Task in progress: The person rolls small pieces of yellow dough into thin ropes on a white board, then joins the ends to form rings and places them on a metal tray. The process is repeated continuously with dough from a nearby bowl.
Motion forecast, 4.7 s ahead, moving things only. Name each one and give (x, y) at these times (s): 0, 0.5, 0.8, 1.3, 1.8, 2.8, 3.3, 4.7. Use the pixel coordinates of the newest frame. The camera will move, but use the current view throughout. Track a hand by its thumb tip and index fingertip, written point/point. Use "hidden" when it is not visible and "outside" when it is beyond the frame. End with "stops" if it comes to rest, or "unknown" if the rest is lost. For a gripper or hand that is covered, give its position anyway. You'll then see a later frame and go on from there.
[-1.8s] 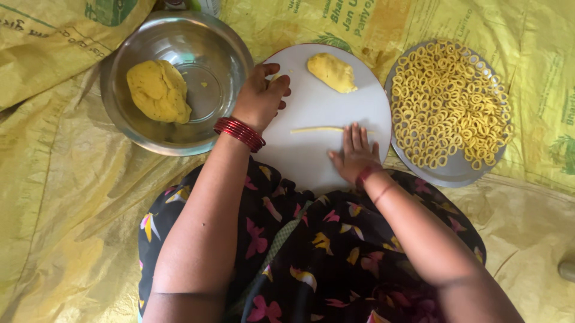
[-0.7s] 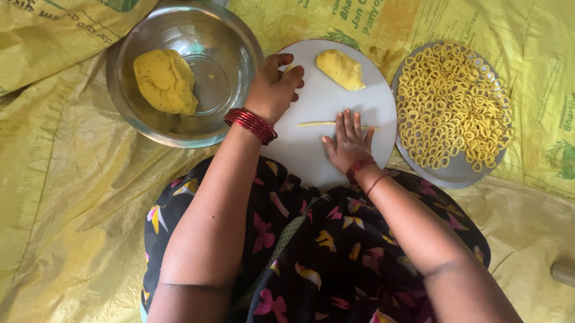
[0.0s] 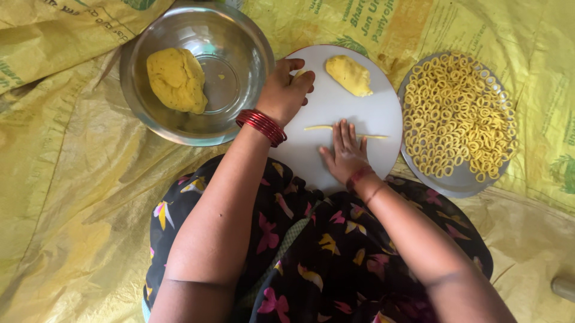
long thin strand of yellow dough: (345, 132) (346, 135) (344, 146) (346, 128) (342, 139) (345, 123) (344, 140) (325, 140)
short yellow dough piece: (299, 74) (302, 73) (300, 71) (300, 70) (298, 68) (304, 73) (303, 76) (306, 135)
left hand: (310, 73)/(301, 64) (313, 72)/(304, 63) (311, 72)/(303, 63) (311, 70)/(302, 61) (312, 70)/(302, 61) (316, 74)/(307, 64) (316, 77)/(307, 68) (315, 142)/(312, 137)
right hand: (321, 148)/(337, 123) (307, 149)/(318, 121) (305, 176)/(318, 144) (297, 137)/(312, 107) (293, 157)/(303, 128) (318, 130)/(339, 108) (327, 171)/(344, 150) (326, 140)/(327, 135)

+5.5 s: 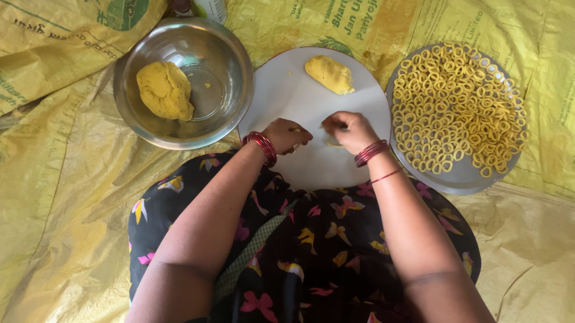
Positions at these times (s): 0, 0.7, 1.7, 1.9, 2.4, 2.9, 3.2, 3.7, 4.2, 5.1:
long thin strand of yellow dough: (331, 142) (315, 119) (332, 127) (332, 131) (341, 136) (343, 116) (343, 116) (343, 116) (343, 116) (331, 135)
short yellow dough piece: (290, 135) (283, 135) (282, 137) (283, 135) (282, 136) (289, 132) (289, 124) (292, 116) (285, 111) (295, 127)
small yellow dough ring: hidden hidden (308, 113) (311, 118) (308, 119) (302, 132) (298, 141) (305, 138) (373, 119) (375, 125)
left hand: (310, 137)/(308, 141) (302, 109)/(306, 110) (305, 116)/(309, 118) (302, 116)/(309, 121) (302, 116)/(307, 122) (300, 139)/(292, 138) (307, 128)/(295, 125) (307, 121)/(305, 119) (301, 115)/(298, 118) (314, 136)/(315, 129)
right hand: (329, 125)/(325, 124) (317, 126)/(312, 121) (333, 116)/(343, 88) (338, 114)/(341, 94) (329, 120)/(324, 106) (316, 123)/(298, 130) (316, 124)/(300, 130) (310, 133)/(306, 122) (366, 116)/(367, 112) (326, 130)/(318, 133)

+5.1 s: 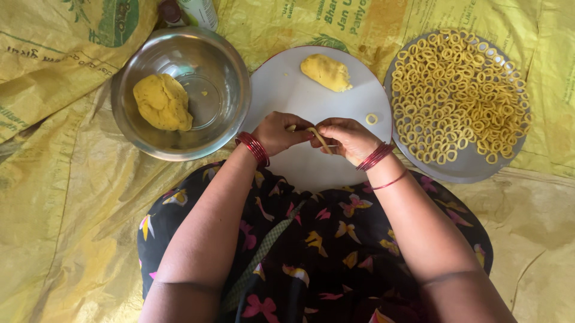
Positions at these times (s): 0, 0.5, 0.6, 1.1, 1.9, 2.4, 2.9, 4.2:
long thin strand of yellow dough: (321, 140) (332, 138) (341, 137) hidden hidden hidden hidden hidden
short yellow dough piece: (291, 127) (278, 147) (281, 143) (278, 139) (282, 147) (281, 143) stops
left hand: (310, 135)/(311, 128) (309, 124)/(306, 132) (305, 114)/(311, 123) (298, 111)/(303, 108) (303, 126)/(304, 127) (303, 118)/(304, 122) (303, 118)/(305, 122) (306, 123)/(306, 126)
right hand: (323, 128)/(315, 131) (334, 136)/(335, 135) (324, 137)/(320, 128) (315, 130)/(310, 124) (317, 123)/(313, 105) (330, 125)/(335, 91) (316, 130)/(313, 109) (315, 129)/(309, 116)

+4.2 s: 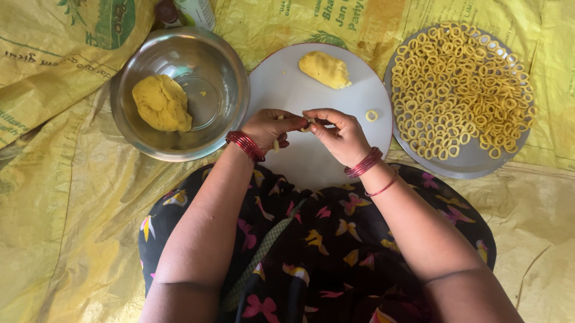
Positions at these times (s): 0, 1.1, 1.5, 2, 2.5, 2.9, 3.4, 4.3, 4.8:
long thin strand of yellow dough: hidden (334, 140) (334, 140) (332, 142) (310, 148) (313, 130) (314, 118) (311, 123) (313, 132)
short yellow dough piece: (276, 143) (278, 142) (274, 135) (272, 135) (268, 150) (269, 159) (274, 152) (285, 148) (280, 151)
small yellow dough ring: (306, 126) (315, 120) (383, 121) (380, 123) stops
left hand: (303, 122)/(304, 125) (297, 111)/(304, 113) (284, 106)/(287, 107) (286, 108)/(287, 104) (297, 119)/(299, 126) (300, 136)/(305, 147) (302, 133)/(306, 134) (305, 126)/(309, 123) (305, 130)/(305, 134)
right hand: (313, 128)/(306, 115) (326, 118)/(321, 107) (374, 121)/(384, 104) (342, 138)/(341, 128) (319, 141)/(315, 132) (332, 118)/(331, 112) (328, 118)/(331, 108) (309, 132)/(316, 125) (307, 140)/(316, 124)

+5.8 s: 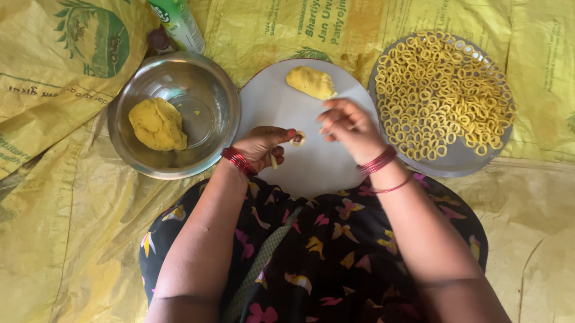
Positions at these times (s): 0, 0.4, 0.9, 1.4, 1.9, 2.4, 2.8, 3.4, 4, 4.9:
long thin strand of yellow dough: (298, 138) (287, 130) (298, 156) (320, 162) (392, 97) (376, 140) stops
short yellow dough piece: (273, 161) (268, 159) (284, 177) (306, 162) (286, 159) (295, 157) (318, 151) (327, 152) (331, 158) (331, 158)
left hand: (293, 132)/(297, 139) (286, 132)/(286, 130) (286, 133)/(289, 143) (320, 165)/(309, 160) (288, 130)/(289, 130) (291, 138)/(294, 132) (305, 136)/(302, 133) (293, 124)/(292, 123) (294, 127)/(295, 127) (312, 146)/(310, 136)
right hand: (326, 120)/(323, 104) (410, 105)/(412, 103) (359, 136)/(357, 135) (333, 147)/(316, 154) (386, 95)/(391, 86) (368, 131)/(371, 124) (344, 132)/(340, 125) (325, 141)/(328, 140) (375, 103)/(336, 124) (386, 100)/(336, 113)

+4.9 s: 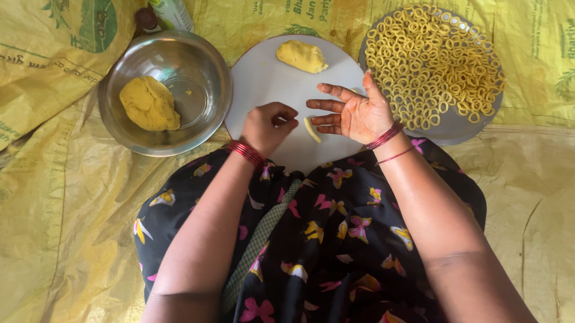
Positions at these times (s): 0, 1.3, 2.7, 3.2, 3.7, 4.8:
short yellow dough piece: (312, 129) (312, 129) hidden hidden (320, 122) (293, 121)
left hand: (296, 123)/(295, 112) (310, 133)/(305, 131) (259, 91)/(245, 96) (252, 103)/(250, 103) (245, 102)/(237, 100) (250, 93)/(239, 105)
right hand: (371, 70)/(320, 87) (367, 71)/(314, 91) (268, 153)/(267, 125) (306, 109)/(314, 81) (317, 102)/(328, 76) (286, 123)/(294, 96)

